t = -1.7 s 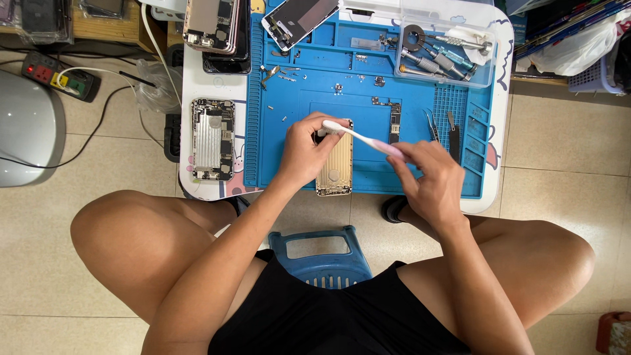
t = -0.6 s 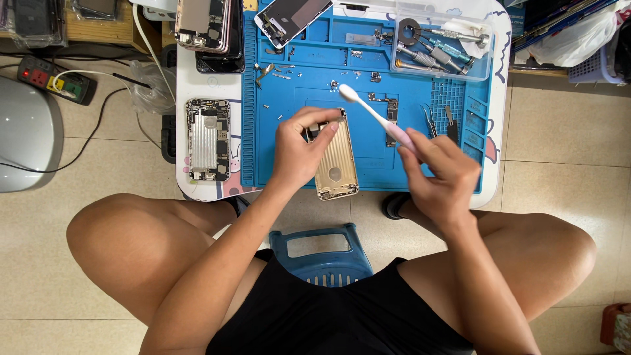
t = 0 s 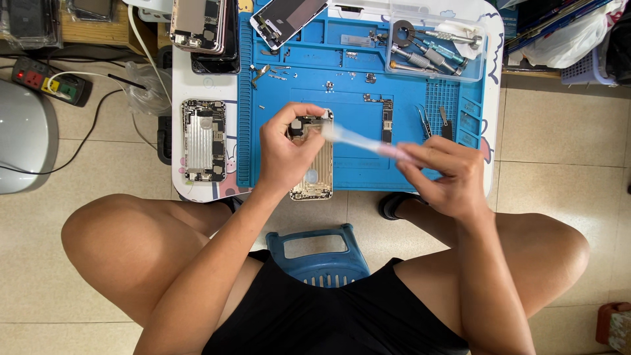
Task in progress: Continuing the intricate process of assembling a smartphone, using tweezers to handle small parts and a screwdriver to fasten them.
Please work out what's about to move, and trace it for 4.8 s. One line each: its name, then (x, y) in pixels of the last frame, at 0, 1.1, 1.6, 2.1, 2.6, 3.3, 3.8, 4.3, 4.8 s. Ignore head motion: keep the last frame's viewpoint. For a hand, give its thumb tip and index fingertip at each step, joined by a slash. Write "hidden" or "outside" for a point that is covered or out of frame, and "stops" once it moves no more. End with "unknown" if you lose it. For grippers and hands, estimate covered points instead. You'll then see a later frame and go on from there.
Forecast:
pink and white toothbrush: (377, 147) (362, 183) (388, 150) (386, 193) (535, 69) (492, 52) stops
gold phone housing: (313, 158) (281, 133) (290, 135) (305, 140) (333, 153) (329, 140) (324, 148) (315, 137) (329, 131)
left hand: (317, 134)/(326, 115) (271, 109)/(274, 86) (285, 109)/(290, 87) (300, 117)/(311, 95) (323, 125)/(328, 103) (304, 129)/(307, 109) (298, 140)/(298, 124) (289, 134)/(285, 121) (300, 139)/(292, 126)
right hand: (397, 157)/(395, 145) (374, 191)/(368, 180) (405, 166)/(402, 157) (399, 204)/(387, 191) (538, 96)/(544, 87) (501, 74)/(498, 75) (511, 71)/(525, 67) (479, 82)/(482, 70) (355, 119)/(364, 90)

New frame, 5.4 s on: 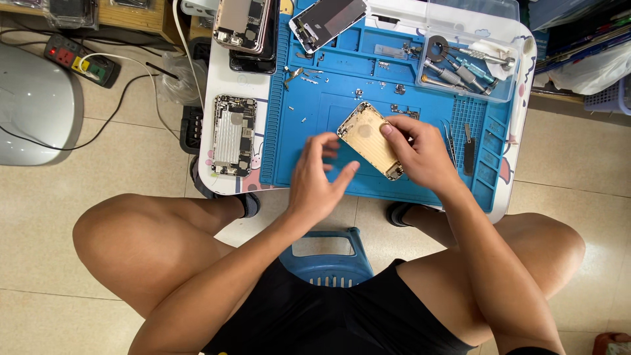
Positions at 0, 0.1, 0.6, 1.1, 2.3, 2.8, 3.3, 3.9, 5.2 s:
gold phone housing: (374, 141) (373, 154) (356, 149) (356, 145) (357, 139) (357, 139) (359, 140) (361, 141) (371, 149)
curved metal tweezers: (450, 143) (450, 143) (450, 143) (449, 139) (404, 71) (404, 72) (403, 148) (401, 156) (423, 144)
left hand: (357, 164)/(335, 138) (348, 154)/(317, 119) (335, 147)/(336, 131) (334, 140)/(338, 127) (341, 132)/(338, 119) (346, 138)/(339, 120) (353, 156)/(353, 132) (362, 158)/(361, 156) (360, 156)/(375, 144)
right hand: (386, 127)/(376, 131) (375, 134)/(364, 138) (441, 117)/(445, 121) (450, 139)/(456, 140) (407, 74)/(405, 69) (409, 75)/(406, 71) (402, 147)/(398, 147) (401, 156)/(396, 156) (407, 149)/(407, 136)

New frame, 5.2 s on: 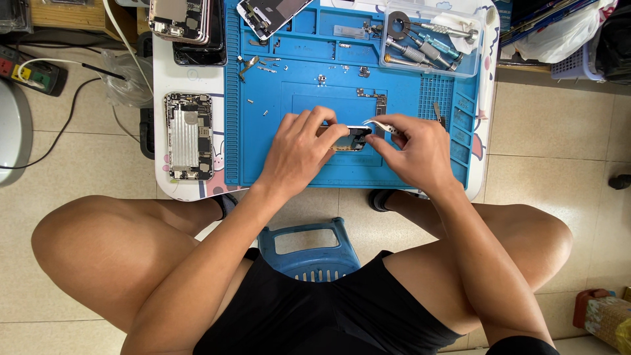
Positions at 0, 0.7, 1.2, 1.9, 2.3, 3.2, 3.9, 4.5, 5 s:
curved metal tweezers: (388, 128) (384, 131) (406, 99) (438, 45) (401, 56) (389, 54) (392, 109) (388, 110) (385, 134)
left hand: (327, 146)/(340, 133) (320, 129)/(333, 126) (324, 136)/(332, 127) (329, 133)/(331, 127) (330, 130)/(329, 124) (336, 134)/(336, 122) (342, 117)/(340, 116) stops
right hand: (374, 135)/(372, 121) (367, 130)/(363, 124) (410, 107)/(419, 94) (420, 46)/(414, 52) (390, 47)/(389, 51) (382, 47)/(381, 49) (377, 107)/(375, 112) (372, 110)/(370, 114) (371, 130)/(366, 133)

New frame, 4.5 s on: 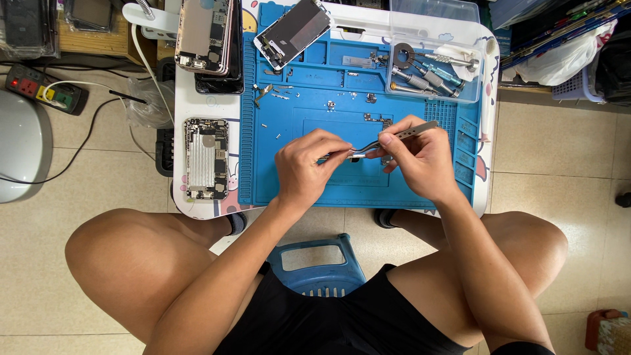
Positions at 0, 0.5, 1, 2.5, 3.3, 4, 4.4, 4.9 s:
curved metal tweezers: (394, 137) (392, 161) (386, 162) (383, 167) (420, 183) (378, 179) stops
left hand: (348, 144)/(353, 145) (348, 144)/(352, 144) (348, 145)/(352, 144) (348, 148)/(349, 142) (342, 162)/(344, 152) (341, 161)/(339, 145) stops
right hand: (380, 137)/(378, 140) (379, 157)/(375, 160) (377, 159)/(372, 161) (376, 162)/(368, 164) (403, 179)/(405, 175) (368, 170)/(372, 172) stops

